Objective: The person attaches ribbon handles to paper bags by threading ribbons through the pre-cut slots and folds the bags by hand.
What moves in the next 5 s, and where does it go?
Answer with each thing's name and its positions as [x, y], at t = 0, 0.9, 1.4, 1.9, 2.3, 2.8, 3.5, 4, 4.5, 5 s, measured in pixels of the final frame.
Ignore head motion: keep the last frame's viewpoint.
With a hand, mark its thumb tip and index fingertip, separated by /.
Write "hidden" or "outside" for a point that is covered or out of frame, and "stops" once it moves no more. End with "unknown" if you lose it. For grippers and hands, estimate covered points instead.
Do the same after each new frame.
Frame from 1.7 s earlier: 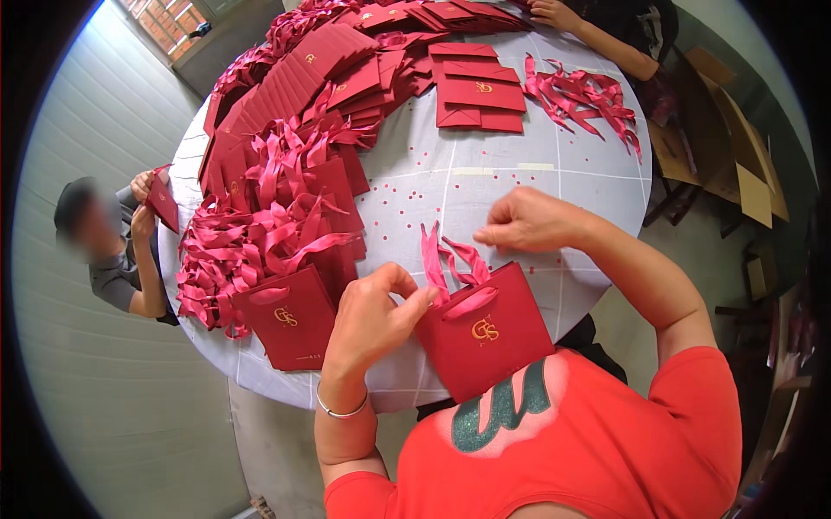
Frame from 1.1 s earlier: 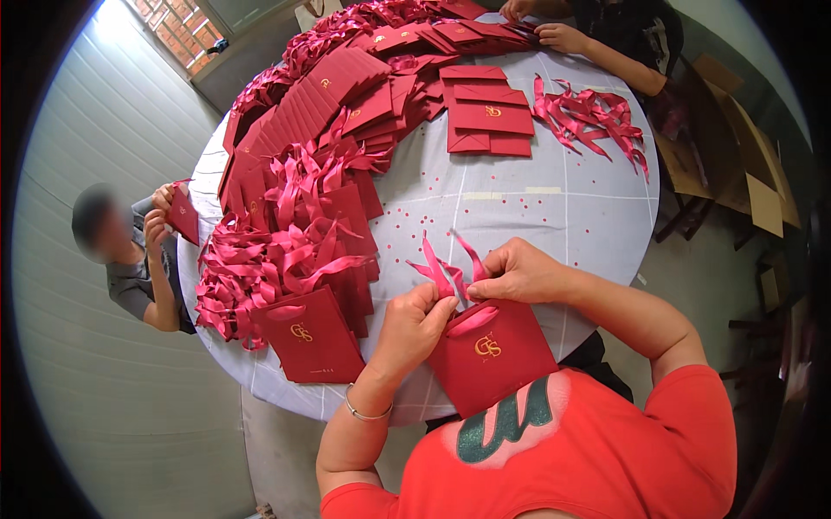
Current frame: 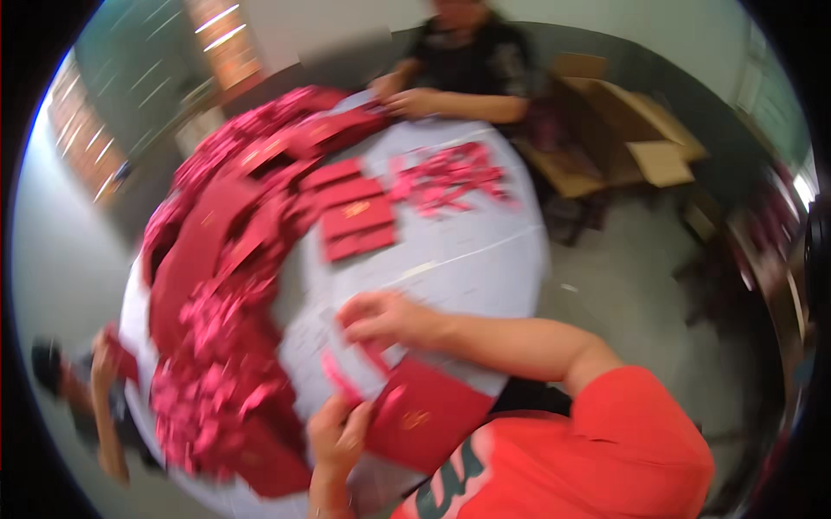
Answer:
red paper gift bag with pink ribbon handles: [422, 415] hidden hidden [419, 401] [407, 412] [267, 407] [265, 494] [265, 485] stops
left hand: [365, 403]/[357, 413] [342, 387]/[320, 375] [398, 410]/[371, 379] [415, 410]/[393, 376] [368, 394]/[329, 373] [373, 460]/[355, 450] [436, 437]/[422, 441] [463, 458]/[453, 443] [339, 479]/[289, 477] [307, 469]/[241, 465]
right hand: [346, 334]/[336, 327] [335, 309]/[335, 317] [336, 306]/[330, 313] [362, 280]/[352, 280] [415, 365]/[412, 335] [312, 323]/[317, 320] [281, 436]/[268, 419] [324, 458]/[331, 446] [324, 465]/[329, 454] [335, 461]/[333, 458]

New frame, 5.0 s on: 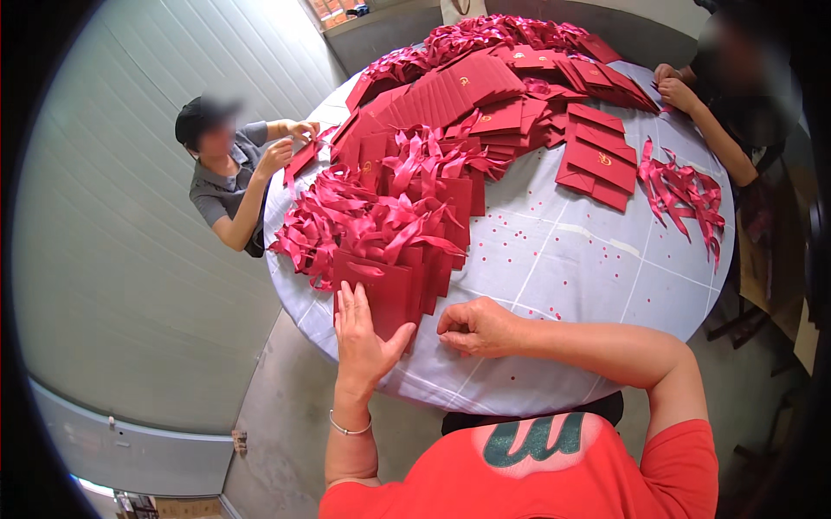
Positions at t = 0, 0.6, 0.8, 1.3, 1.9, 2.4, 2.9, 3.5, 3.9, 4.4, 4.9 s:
red paper gift bag with gold logo: [599, 157] [599, 157] [599, 157] [598, 156] [601, 143] [567, 239] [568, 243] [566, 333] [550, 358] [551, 355] [532, 362]
pink satin ribbon: hidden hidden hidden hidden hidden hidden hidden hidden hidden [659, 194] [629, 230]
left hand: [411, 327]/[357, 283] [409, 343]/[351, 300] [411, 344]/[351, 298] [551, 331]/[559, 269] [556, 294]/[560, 261] [563, 308]/[566, 249] [520, 270]/[528, 245] [542, 295]/[559, 273] [553, 315]/[557, 311] [562, 318]/[556, 318] [544, 330]/[549, 316]
right hand: [445, 338]/[444, 334] [506, 263]/[505, 256] [580, 198]/[588, 181] [587, 184]/[610, 143] [611, 154]/[617, 154] [585, 210]/[588, 182] [593, 240]/[608, 208] [565, 302]/[578, 295] [568, 329]/[573, 326] [661, 222]/[668, 219] [635, 304]/[626, 296]

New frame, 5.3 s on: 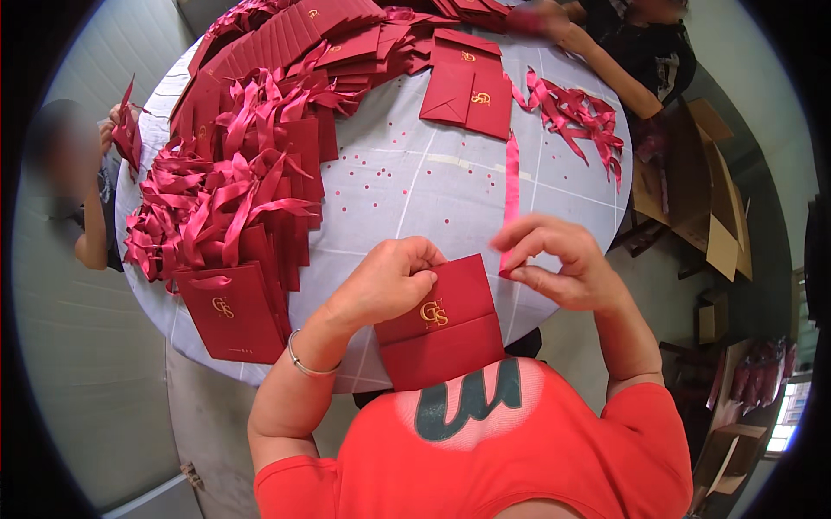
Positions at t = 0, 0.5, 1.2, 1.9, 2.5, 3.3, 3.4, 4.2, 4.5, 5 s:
red paper gift bag with gold logo: [438, 322] [439, 328] [441, 328] [438, 335] [444, 334] [449, 338] [449, 337] [445, 335] [443, 335] [440, 330]
pink satin ribbon: [512, 201] [513, 214] [514, 214] [514, 223] [514, 277] [503, 272] [505, 272] [496, 296] [516, 301] [539, 274]
left hand: [428, 277]/[436, 269] [442, 284]/[456, 283] [445, 285]/[459, 280] [440, 286]/[450, 283] [455, 294]/[448, 282] [459, 300]/[450, 285] [459, 300]/[449, 285] [457, 293]/[462, 276] [457, 292]/[454, 279] [448, 282]/[444, 275]
right hand: [514, 275]/[510, 266] [484, 295]/[481, 287] [473, 290]/[476, 286] [459, 286]/[462, 282] [464, 265]/[456, 256] [444, 205]/[448, 192] [447, 203]/[451, 192] [508, 302]/[515, 292] [533, 312]/[543, 302] [609, 323]/[590, 279]

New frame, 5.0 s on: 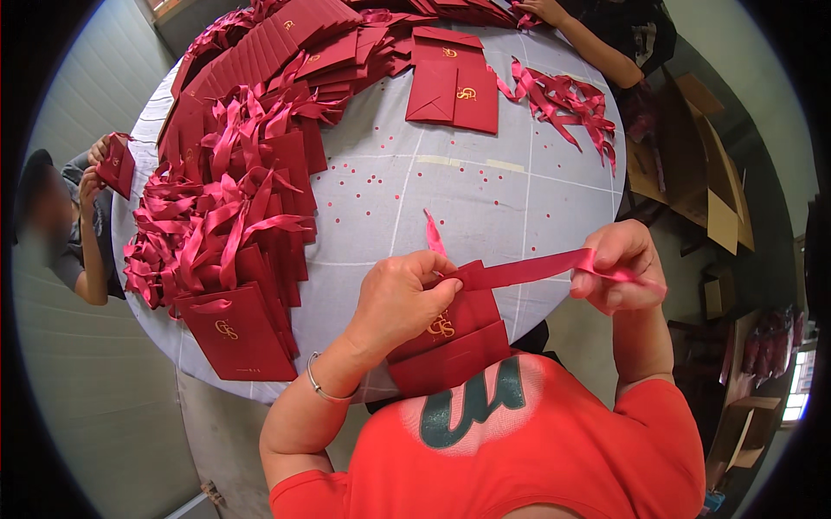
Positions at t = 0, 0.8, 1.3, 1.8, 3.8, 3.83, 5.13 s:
red paper gift bag with gold logo: [444, 331] [446, 327] [449, 328] [457, 322] [456, 327] [456, 327] [471, 325]
pink satin ribbon: [539, 267] [466, 282] [476, 288] [491, 282] [440, 235] [441, 235] [477, 334]
left hand: [448, 283]/[443, 276] [422, 278]/[437, 258] [403, 292]/[411, 278] [406, 291]/[424, 282] [412, 289]/[427, 294] [413, 289]/[427, 294] [419, 327]/[441, 306]
right hand: [613, 312]/[590, 270] [466, 261]/[456, 252] [472, 270]/[467, 263] [488, 262]/[486, 256] [438, 295]/[450, 289] [438, 295]/[448, 288] [439, 295]/[420, 281]

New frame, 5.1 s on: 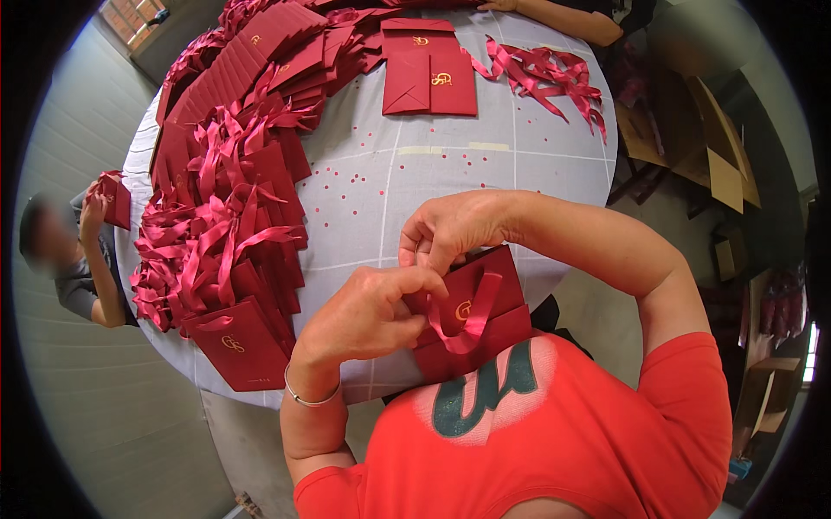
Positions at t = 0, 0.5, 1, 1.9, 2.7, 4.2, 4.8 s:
red paper gift bag with gold logo: [467, 314] [472, 320] [470, 319] [423, 309] [428, 312] [449, 342] [461, 264]
pink satin ribbon: [475, 322] [471, 321] [459, 297] [428, 261] [435, 265] [407, 291] [400, 202]
left hand: [416, 321]/[434, 298] [425, 328]/[428, 316] [427, 320]/[426, 312] [385, 269]/[392, 247] [404, 281]/[402, 248] [476, 405]/[466, 267] [400, 255]/[368, 220]
right hand: [433, 286]/[414, 274] [421, 255]/[414, 231] [420, 200]/[423, 177] [466, 222]/[467, 217] [416, 188]/[420, 186] [428, 295]/[427, 248] [478, 87]/[481, 88]

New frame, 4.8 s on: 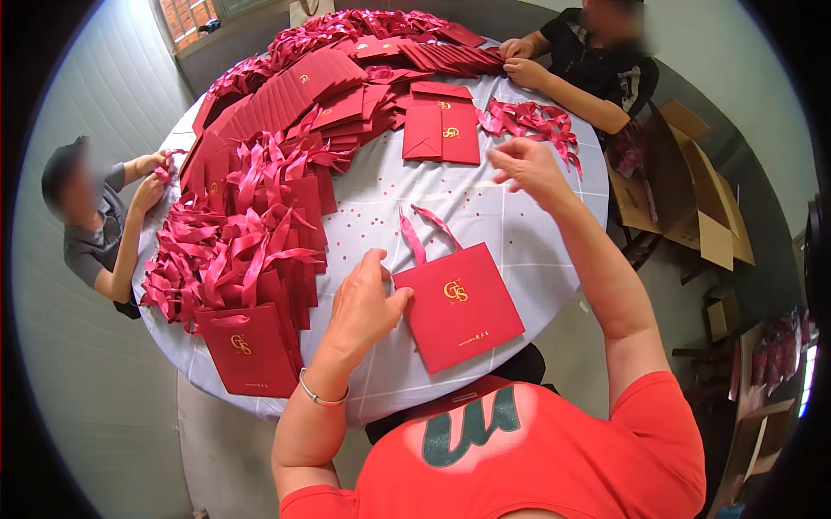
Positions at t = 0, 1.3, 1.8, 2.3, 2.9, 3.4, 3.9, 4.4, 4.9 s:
red paper gift bag with gold logo: [458, 306] [434, 321] [433, 333] [436, 343] [429, 344] stops
pink satin ribbon: hidden [507, 164] [500, 227] [506, 241] [501, 242] [497, 241] [497, 242] [498, 249] [494, 249]
left hand: [406, 292]/[381, 258] [421, 295]/[424, 277] [416, 300]/[412, 286] [426, 297]/[429, 284] [422, 298]/[421, 297] [424, 296]/[430, 301] [419, 295]/[427, 300] stops
right hand: [487, 154]/[490, 155] [509, 224]/[502, 216] [462, 291]/[460, 283] [455, 291]/[449, 287] [458, 301]/[455, 294] [456, 312]/[452, 298] [450, 308]/[450, 298] [443, 305]/[455, 302] [431, 299]/[444, 295]

